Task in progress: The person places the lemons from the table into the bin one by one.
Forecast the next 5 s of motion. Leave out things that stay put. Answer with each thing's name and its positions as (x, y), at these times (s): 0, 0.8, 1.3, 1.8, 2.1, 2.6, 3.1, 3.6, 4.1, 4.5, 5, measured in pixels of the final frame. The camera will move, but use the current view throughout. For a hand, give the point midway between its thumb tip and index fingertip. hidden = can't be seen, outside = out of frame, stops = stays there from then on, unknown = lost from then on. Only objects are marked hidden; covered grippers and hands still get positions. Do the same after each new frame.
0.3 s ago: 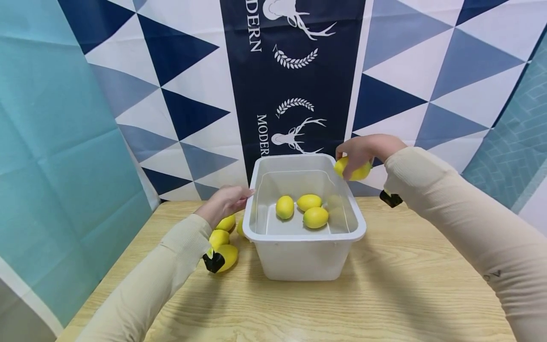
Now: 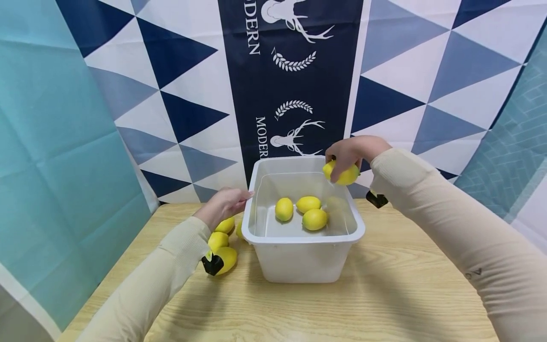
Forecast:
yellow lemon: (341, 172) (321, 174) (307, 177) (291, 215) stops
right hand: (339, 175) (319, 177) (306, 179) (308, 172) (321, 171) (343, 178) (349, 184) (344, 185) stops

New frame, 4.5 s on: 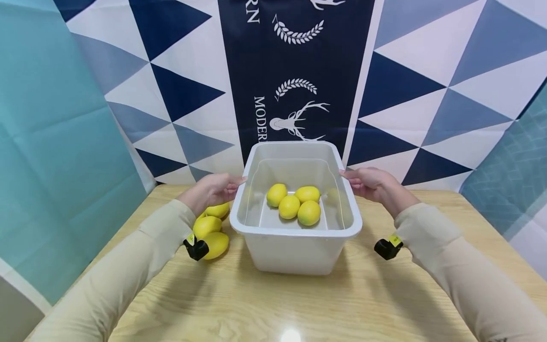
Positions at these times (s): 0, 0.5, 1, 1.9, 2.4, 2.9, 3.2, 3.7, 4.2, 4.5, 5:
yellow lemon: (215, 245) (215, 245) (215, 245) (215, 245) (218, 243) (219, 241) (221, 246) (221, 252) (221, 259) (219, 263) (218, 264)
left hand: (254, 179) (254, 181) (238, 208) (234, 233) (234, 241) (233, 242) (233, 247) (235, 252) (234, 261) (233, 263) (231, 265)

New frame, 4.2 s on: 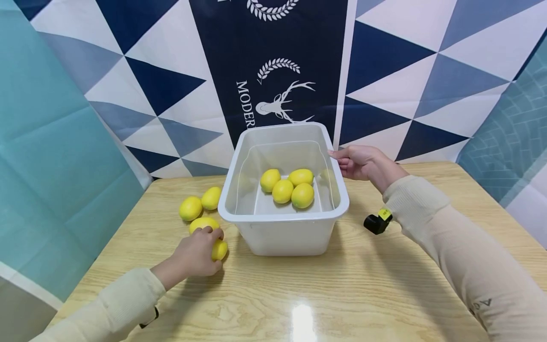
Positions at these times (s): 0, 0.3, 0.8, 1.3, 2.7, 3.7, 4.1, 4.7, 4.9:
yellow lemon: (214, 250) (212, 254) (210, 255) (209, 249) (198, 216) (192, 193) (202, 185) (220, 169) (227, 168)
left hand: (227, 251) (227, 253) (224, 255) (224, 249) (214, 221) (212, 196) (220, 187) (240, 173) (247, 172)

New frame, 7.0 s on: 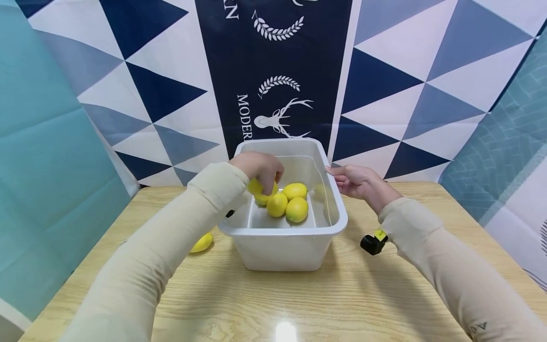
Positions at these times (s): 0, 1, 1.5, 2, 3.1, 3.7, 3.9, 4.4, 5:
yellow lemon: (262, 187) (267, 213) (270, 227) hidden hidden hidden hidden hidden hidden
left hand: (278, 187) (265, 173) (245, 164) (228, 173) (212, 209) (214, 231) (213, 234) (214, 239) (215, 239)

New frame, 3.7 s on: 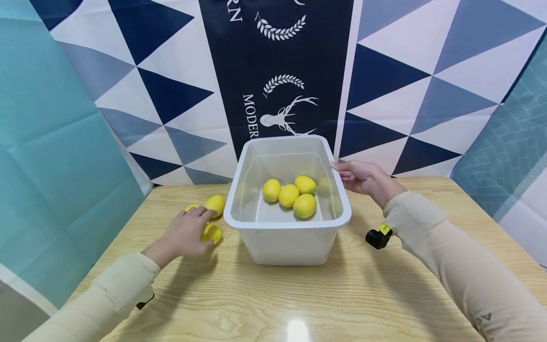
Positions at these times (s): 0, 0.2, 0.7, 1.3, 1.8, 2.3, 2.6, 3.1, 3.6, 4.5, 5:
yellow lemon: (208, 236) (208, 236) (208, 236) (209, 235) (209, 236) (210, 235) (209, 238) (208, 239) (207, 235) (205, 224) (207, 216)
left hand: (222, 227) (222, 230) (223, 235) (223, 235) (224, 237) (223, 237) (224, 239) (221, 242) (220, 238) (216, 228) (219, 220)

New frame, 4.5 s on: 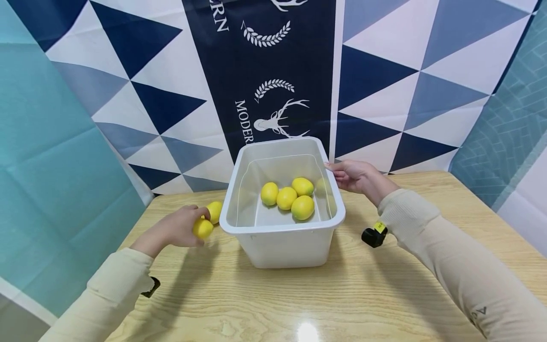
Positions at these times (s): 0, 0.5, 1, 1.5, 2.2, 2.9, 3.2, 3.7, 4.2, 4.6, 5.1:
yellow lemon: (200, 229) (202, 222) (201, 215) (200, 210) (200, 203) (201, 195) (208, 191) (223, 183) (236, 182) (249, 182) (267, 174)
left hand: (213, 232) (216, 225) (216, 219) (218, 216) (217, 206) (219, 198) (226, 193) (241, 186) (255, 185) (267, 185) (285, 178)

